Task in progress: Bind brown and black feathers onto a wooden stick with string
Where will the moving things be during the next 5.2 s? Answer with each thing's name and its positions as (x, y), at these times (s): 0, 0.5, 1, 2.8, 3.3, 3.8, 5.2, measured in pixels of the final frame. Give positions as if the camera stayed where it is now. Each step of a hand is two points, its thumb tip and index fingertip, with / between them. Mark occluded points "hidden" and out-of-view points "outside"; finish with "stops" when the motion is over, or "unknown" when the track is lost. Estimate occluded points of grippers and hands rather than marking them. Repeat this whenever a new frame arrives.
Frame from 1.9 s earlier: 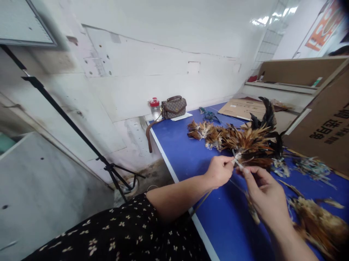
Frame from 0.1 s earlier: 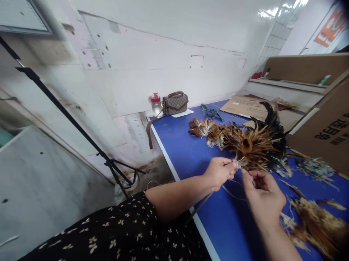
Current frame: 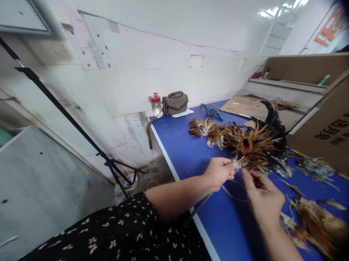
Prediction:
wooden stick with brown and black feathers: (252, 149) (253, 152) (254, 150) (266, 160) (264, 160) (261, 158) (249, 163)
thin pale string: (233, 196) (234, 199) (231, 199) (232, 204) (231, 205) stops
left hand: (247, 161)/(236, 171) (247, 165)/(240, 173) (241, 170)/(235, 171) (247, 171)/(240, 176) (252, 175)/(235, 178) (249, 173)/(233, 175) (235, 177)/(227, 182)

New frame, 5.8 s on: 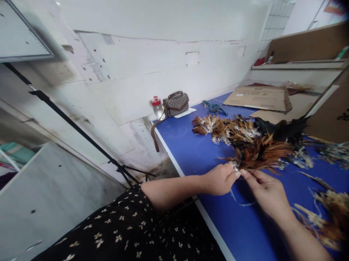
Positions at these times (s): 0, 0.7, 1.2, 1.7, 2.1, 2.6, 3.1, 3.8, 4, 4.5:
wooden stick with brown and black feathers: (256, 156) (278, 151) (280, 149) (282, 150) (275, 147) (270, 146) (265, 145) (268, 152) stops
thin pale string: (240, 204) (244, 205) (246, 203) (247, 201) (244, 200) stops
left hand: (240, 174)/(232, 177) (258, 171)/(238, 178) (267, 164)/(250, 171) (254, 180)/(247, 176) (267, 172)/(248, 172) (263, 170)/(246, 171) (255, 163)/(242, 169) (247, 172)/(240, 177) (248, 175)/(238, 179) (245, 172)/(234, 177)
right hand: (239, 170)/(239, 175) (254, 171)/(248, 182) (253, 165)/(251, 170) (253, 175)/(251, 176) (251, 168)/(250, 169) (249, 166)/(251, 167) (252, 166)/(262, 168) (255, 161)/(264, 183) (253, 161)/(262, 183) (247, 163)/(257, 178)

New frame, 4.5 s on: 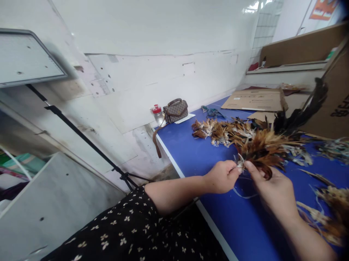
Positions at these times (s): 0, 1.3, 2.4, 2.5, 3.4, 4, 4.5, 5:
wooden stick with brown and black feathers: (260, 151) (265, 149) (271, 151) (270, 151) (267, 149) (266, 147) (263, 147) (264, 150)
left hand: (243, 171)/(233, 176) (247, 175)/(239, 176) (255, 166)/(247, 176) (257, 166)/(244, 172) (256, 167)/(244, 171) (247, 171)/(244, 173) (249, 169)/(242, 171) (252, 167)/(243, 167)
right hand: (244, 161)/(255, 177) (243, 172)/(253, 182) (246, 170)/(251, 177) (245, 169)/(252, 175) (244, 168)/(249, 170) (244, 171)/(246, 172) (246, 169)/(246, 171) (245, 167)/(247, 168)

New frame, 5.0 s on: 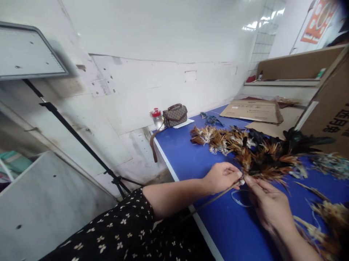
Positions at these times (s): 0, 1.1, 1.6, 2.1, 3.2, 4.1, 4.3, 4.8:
wooden stick with brown and black feathers: (262, 161) (265, 166) (265, 164) (261, 162) (263, 167) (254, 170) (253, 171) (250, 172)
left hand: (250, 177)/(241, 177) (251, 187)/(240, 181) (253, 183)/(236, 179) (252, 182)/(239, 182) (250, 174)/(241, 172) (243, 176)/(233, 178) (237, 179)/(231, 180) (234, 180)/(227, 182)
right hand: (243, 178)/(245, 179) (239, 177)/(243, 181) (242, 177)/(242, 181) (243, 179)/(245, 182) (244, 184)/(253, 192) (243, 184)/(250, 199) (238, 187)/(248, 199) (235, 185)/(245, 195)

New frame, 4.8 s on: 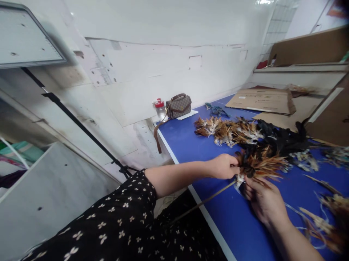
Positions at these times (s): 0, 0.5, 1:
wooden stick with brown and black feathers: (258, 165) (266, 161) (287, 149)
thin pale string: (239, 191) (245, 192) (252, 192)
left hand: (240, 173)/(232, 174) (256, 169)/(250, 178) (278, 164)/(264, 168)
right hand: (241, 177)/(251, 187) (248, 176)/(254, 180) (268, 170)/(274, 178)

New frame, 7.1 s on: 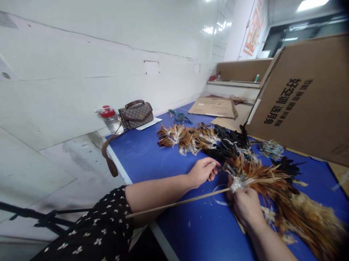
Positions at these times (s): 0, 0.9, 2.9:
left hand: (218, 163)/(219, 167) (222, 164)/(220, 169) (237, 190)/(232, 198)

